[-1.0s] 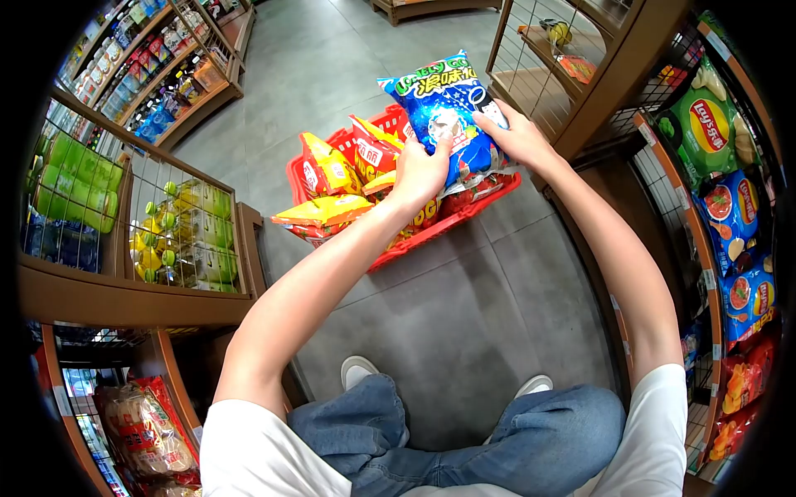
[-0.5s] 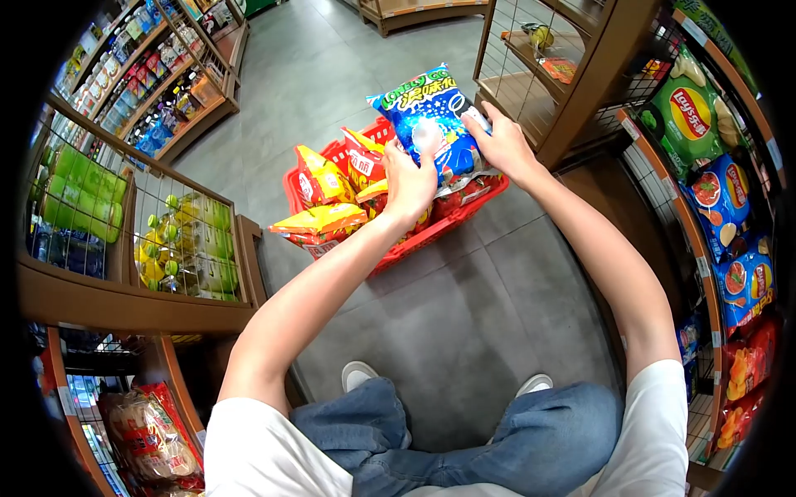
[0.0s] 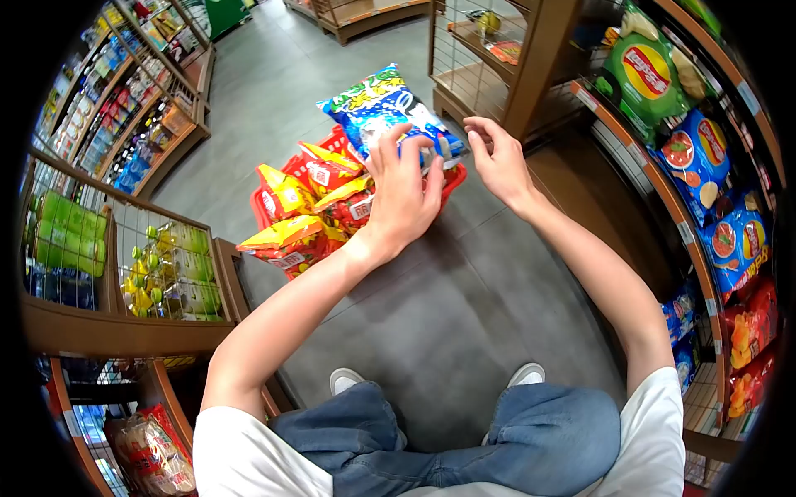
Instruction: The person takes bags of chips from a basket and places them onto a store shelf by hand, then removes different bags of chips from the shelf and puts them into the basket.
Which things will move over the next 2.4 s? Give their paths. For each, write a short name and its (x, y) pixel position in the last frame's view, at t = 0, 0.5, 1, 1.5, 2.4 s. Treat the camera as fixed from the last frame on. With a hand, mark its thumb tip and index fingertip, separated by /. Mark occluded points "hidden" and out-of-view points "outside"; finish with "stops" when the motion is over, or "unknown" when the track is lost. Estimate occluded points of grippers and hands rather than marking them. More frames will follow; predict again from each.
left hand: (438, 163)/(428, 143) (537, 230)/(553, 202) (620, 313)/(624, 299) (643, 336)/(642, 323) (667, 327)/(655, 305)
right hand: (472, 133)/(469, 122) (585, 236)/(598, 217) (645, 319)/(652, 313) (660, 349)/(669, 347) (669, 342)/(673, 348)

